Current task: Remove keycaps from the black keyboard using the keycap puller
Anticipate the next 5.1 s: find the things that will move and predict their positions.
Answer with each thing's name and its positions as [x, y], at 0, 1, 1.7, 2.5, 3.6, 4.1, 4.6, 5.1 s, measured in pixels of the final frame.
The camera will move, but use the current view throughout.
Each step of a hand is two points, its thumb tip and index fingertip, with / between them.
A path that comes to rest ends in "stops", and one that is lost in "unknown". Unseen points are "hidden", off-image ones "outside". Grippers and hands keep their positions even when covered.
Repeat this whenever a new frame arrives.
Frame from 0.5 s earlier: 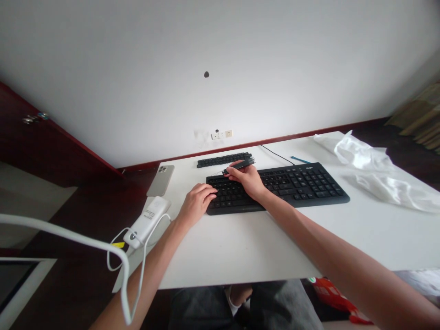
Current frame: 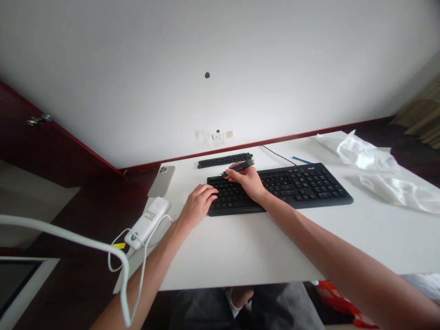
dark metal keycap puller tool: [241, 166] [240, 167] [241, 166] [241, 166] [233, 171] [233, 171] [239, 166] [234, 173]
left hand: [215, 196]/[219, 193] [201, 190]/[210, 187] [197, 193]/[211, 187] [211, 195]/[217, 193] [206, 188]/[212, 186] [205, 188]/[211, 183] [206, 191]/[213, 183] [225, 212]/[217, 193]
right hand: [225, 170]/[228, 170] [225, 170]/[229, 170] [226, 169]/[229, 170] [226, 170]/[229, 169] [222, 179]/[225, 173] [222, 179]/[225, 173] [224, 173]/[229, 167] [223, 183]/[225, 176]

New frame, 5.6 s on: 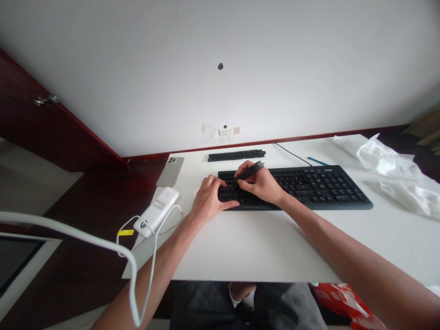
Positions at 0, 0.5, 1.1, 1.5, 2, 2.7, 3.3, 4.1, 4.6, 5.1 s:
dark metal keycap puller tool: [250, 171] [248, 175] [249, 187] [244, 187] [233, 170] [233, 168] [244, 178] [235, 163] [233, 173] [230, 169]
left hand: [236, 203]/[226, 187] [235, 206]/[225, 187] [234, 204]/[224, 189] [234, 205]/[224, 185] [222, 190]/[226, 187] stops
right hand: [239, 182]/[238, 175] [240, 185]/[236, 179] [236, 193]/[229, 189] [231, 193]/[227, 190] [226, 190]/[224, 186] [226, 187]/[226, 185] [241, 189]/[231, 189] [233, 177]/[232, 176] [233, 185]/[228, 184] [229, 182]/[229, 180]

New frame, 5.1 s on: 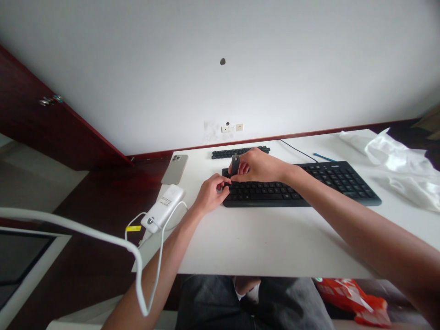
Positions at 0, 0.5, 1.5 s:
dark metal keycap puller tool: [234, 166] [236, 157] [227, 173]

